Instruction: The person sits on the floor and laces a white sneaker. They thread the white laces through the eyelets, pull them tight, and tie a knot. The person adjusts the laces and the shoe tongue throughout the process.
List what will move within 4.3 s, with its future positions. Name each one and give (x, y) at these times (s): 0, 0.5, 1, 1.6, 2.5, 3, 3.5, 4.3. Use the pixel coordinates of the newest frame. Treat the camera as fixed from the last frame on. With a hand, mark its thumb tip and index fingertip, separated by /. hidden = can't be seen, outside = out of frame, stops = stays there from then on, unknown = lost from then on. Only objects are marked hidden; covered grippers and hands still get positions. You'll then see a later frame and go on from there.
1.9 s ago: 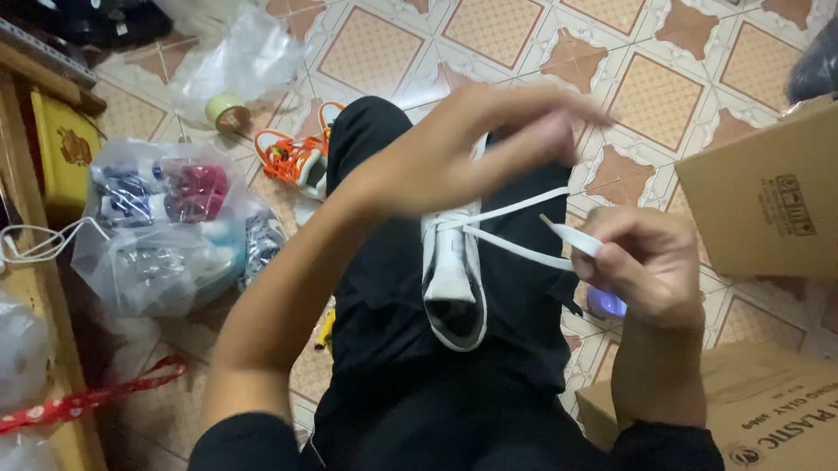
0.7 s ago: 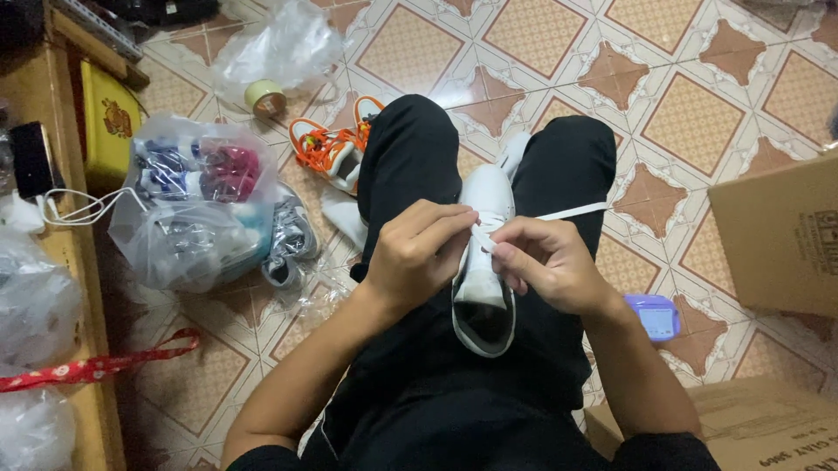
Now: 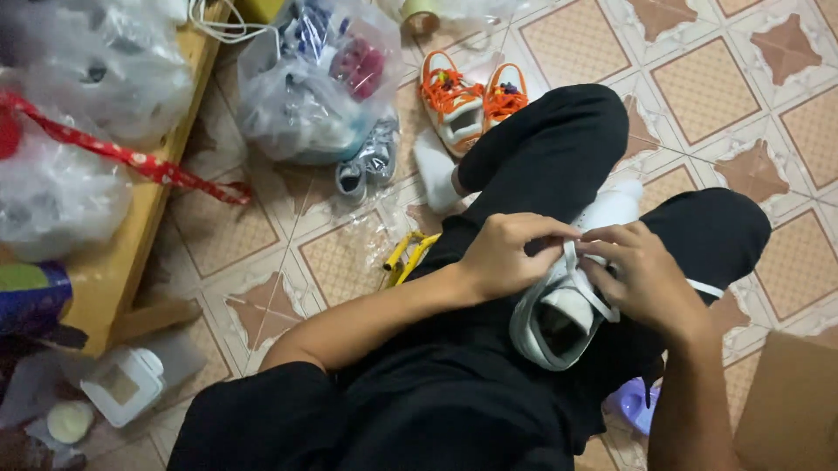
white sneaker: (571, 281) (578, 275) (600, 264) (609, 273) (603, 276) (591, 273) (582, 279) (601, 281)
white shoelace: (576, 268) (572, 261) (591, 288) (599, 297) (601, 285) (583, 284) (575, 278) (604, 276)
left hand: (560, 242)/(578, 236) (556, 231)/(563, 225) (587, 256)/(587, 250) (593, 266)/(601, 260) (595, 257)/(597, 254) (572, 257)/(580, 257) (575, 249)/(573, 256) (604, 262)/(605, 261)
right hand: (583, 268)/(575, 253) (589, 257)/(580, 243) (606, 269)/(618, 279) (601, 278)/(616, 279) (599, 273)/(603, 277) (582, 266)/(586, 271) (573, 257)/(578, 261) (615, 287)/(608, 291)

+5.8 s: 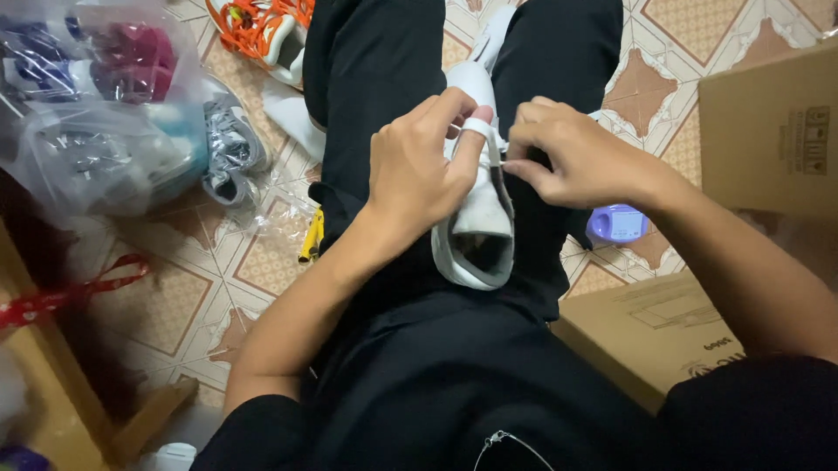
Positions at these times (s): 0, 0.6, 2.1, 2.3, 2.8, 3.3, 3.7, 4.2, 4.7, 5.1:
white sneaker: (478, 183) (465, 207) (474, 183) (476, 183) (475, 183) (467, 182) (468, 182) (468, 182) (468, 182) (461, 189)
white shoelace: (487, 144) (505, 134) (510, 171) (512, 174) (514, 177) (500, 151) (488, 156) (478, 149) (476, 153) (501, 134)
left hand: (485, 117)/(473, 124) (505, 107)/(473, 124) (495, 142)/(476, 105) (494, 142)/(476, 121) (486, 134)/(479, 120) (506, 119)/(492, 127) (552, 95)/(512, 113) (568, 29)/(561, 54) (576, 65)/(563, 90) (485, 167)/(484, 150)
right hand: (513, 164)/(523, 171) (482, 168)/(500, 177) (634, 208)/(659, 232) (704, 246)/(696, 241) (766, 291)/(778, 319) (651, 255)/(661, 223) (551, 108)/(539, 92) (544, 115)/(548, 91) (563, 84)/(566, 103) (712, 74)/(691, 54)

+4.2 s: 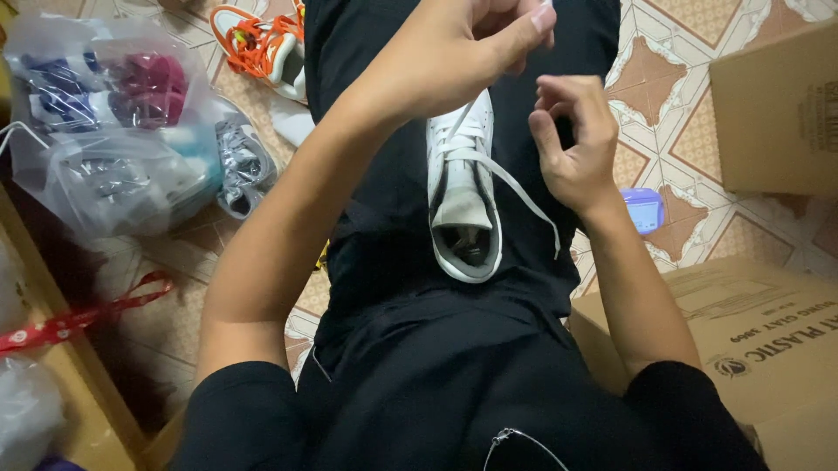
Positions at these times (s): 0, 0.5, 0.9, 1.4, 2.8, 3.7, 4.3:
white shoelace: (469, 147) (471, 151) (499, 130) (501, 134) (481, 87) (455, 126) (481, 127)
left hand: (546, 21)/(544, 46) (561, 55)/(551, 81) (484, 164)/(483, 147) (486, 145)/(475, 153) (465, 87)/(457, 107) (469, 79)/(451, 93) (465, 154)/(465, 132)
right hand: (536, 108)/(540, 84) (554, 76)/(561, 95) (712, 53)/(688, 34) (738, 65)/(734, 43) (661, 45)/(635, 35) (495, 124)/(509, 129) (495, 134)/(512, 154)

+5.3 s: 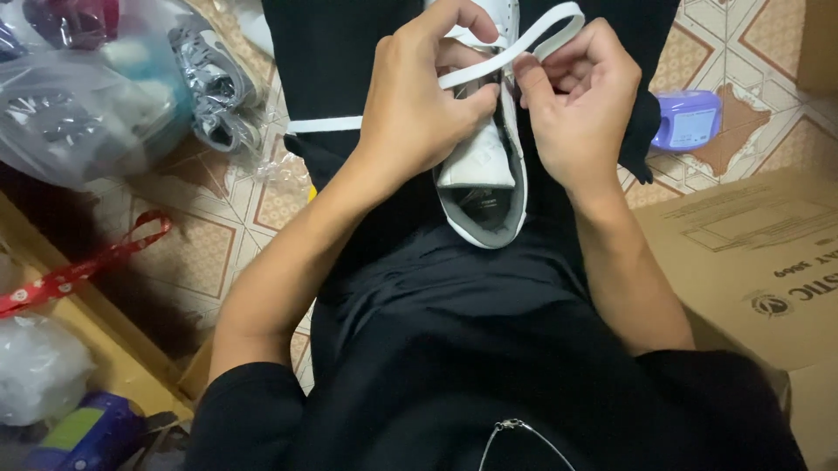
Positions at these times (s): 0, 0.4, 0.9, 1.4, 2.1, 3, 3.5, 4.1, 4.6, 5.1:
white sneaker: (482, 131) (482, 131) (483, 128) (486, 143) (486, 99) (486, 99) (486, 87) (486, 105) (482, 102) (477, 105)
white shoelace: (498, 63) (499, 59) (503, 59) (521, 34) (480, 72) (467, 76) (474, 69) (459, 100) (439, 114) (432, 123)
left hand: (480, 90)/(486, 48) (495, 85)/(483, 41) (490, 92)/(494, 13) (475, 81)/outside (449, 115)/(452, 35) (466, 121)/(437, 118) (450, 118)/(432, 131) (371, 216)/(362, 228) (269, 313)/(269, 318) (245, 324)/(247, 338)
right hand: (518, 50)/(554, 70) (508, 55)/(536, 74) (524, 58)/(555, 32) (494, 75)/outside (517, 91)/outside (504, 100)/(508, 31) (508, 97)/(529, 37) (518, 92)/(516, 52) (523, 95)/(519, 51) (491, 106)/(467, 79)

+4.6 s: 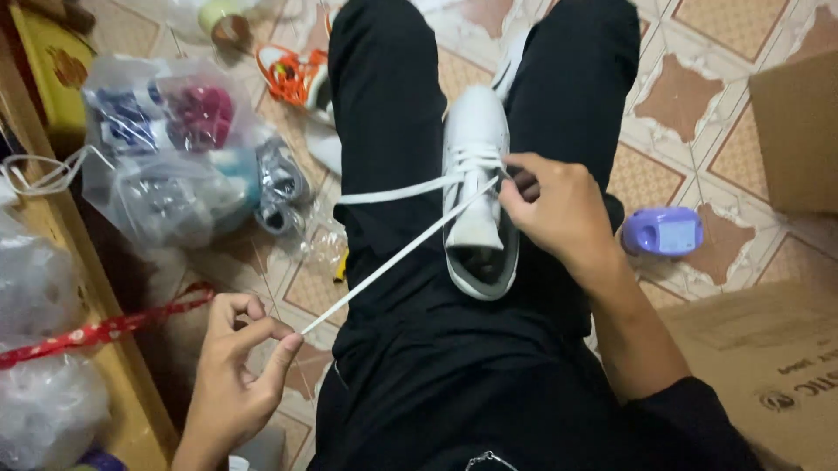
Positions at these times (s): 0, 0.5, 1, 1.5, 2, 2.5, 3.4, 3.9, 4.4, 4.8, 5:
white sneaker: (477, 190) (471, 188) (464, 161) (471, 183) (470, 187) (469, 186) (469, 187) (471, 177) (473, 170) (479, 170) (482, 176)
white shoelace: (445, 196) (438, 195) (404, 233) (471, 171) (466, 175) (472, 182) (472, 180) (473, 177) (470, 170) (483, 170) (497, 175)
left hand: (298, 337)/(296, 344) (283, 332)/(280, 347) (340, 295)/(342, 303) (455, 240)/(456, 197) (452, 245)/(467, 228) (465, 262)/(476, 248) (475, 303)/(488, 274) (463, 241)/(493, 231) (463, 213)/(495, 216) (483, 224)/(537, 238) (505, 240)/(534, 250)
right hand: (506, 186)/(503, 159) (481, 190)/(464, 172) (416, 242)/(412, 250) (670, 238)/(639, 237) (496, 194)/(501, 202) (502, 195)/(515, 214) (498, 192)/(509, 210) (496, 192)/(506, 203) (495, 182)/(501, 185) (505, 183)/(509, 179) (516, 198)/(516, 194)

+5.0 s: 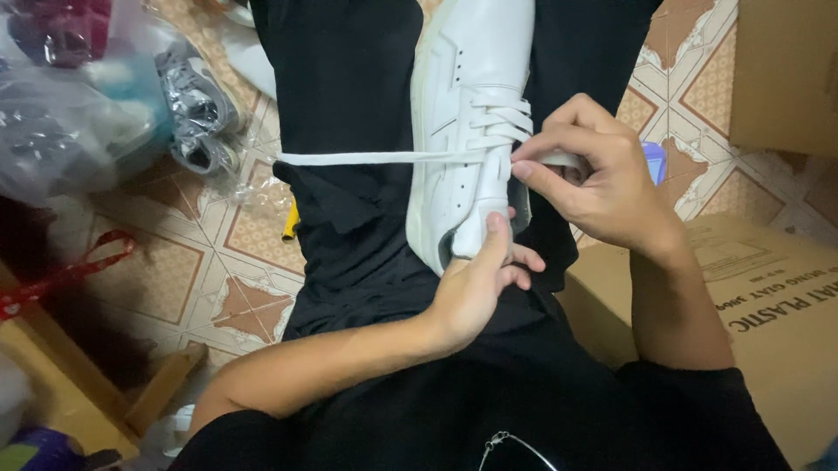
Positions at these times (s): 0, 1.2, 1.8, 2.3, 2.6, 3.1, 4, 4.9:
white sneaker: (469, 131) (463, 137) (462, 144) (463, 148) (464, 145) (467, 115) (454, 133) (458, 130)
white shoelace: (491, 135) (483, 135) (471, 136) (468, 138) (475, 137) (472, 126) (466, 140) (472, 132)
left hand: (495, 214)/(521, 217) (470, 193)/(503, 178) (436, 200)/(481, 206) (426, 208)/(475, 206) (440, 209)/(485, 203) (444, 203)/(488, 205) (463, 221)/(491, 222) (479, 198)/(495, 231)
right hand: (513, 167)/(513, 160) (504, 163)/(507, 168) (497, 183)/(498, 178) (509, 153)/(514, 187) (502, 154)/(501, 169) (505, 160)/(498, 167) (500, 172)/(518, 182) (499, 162)/(507, 167)

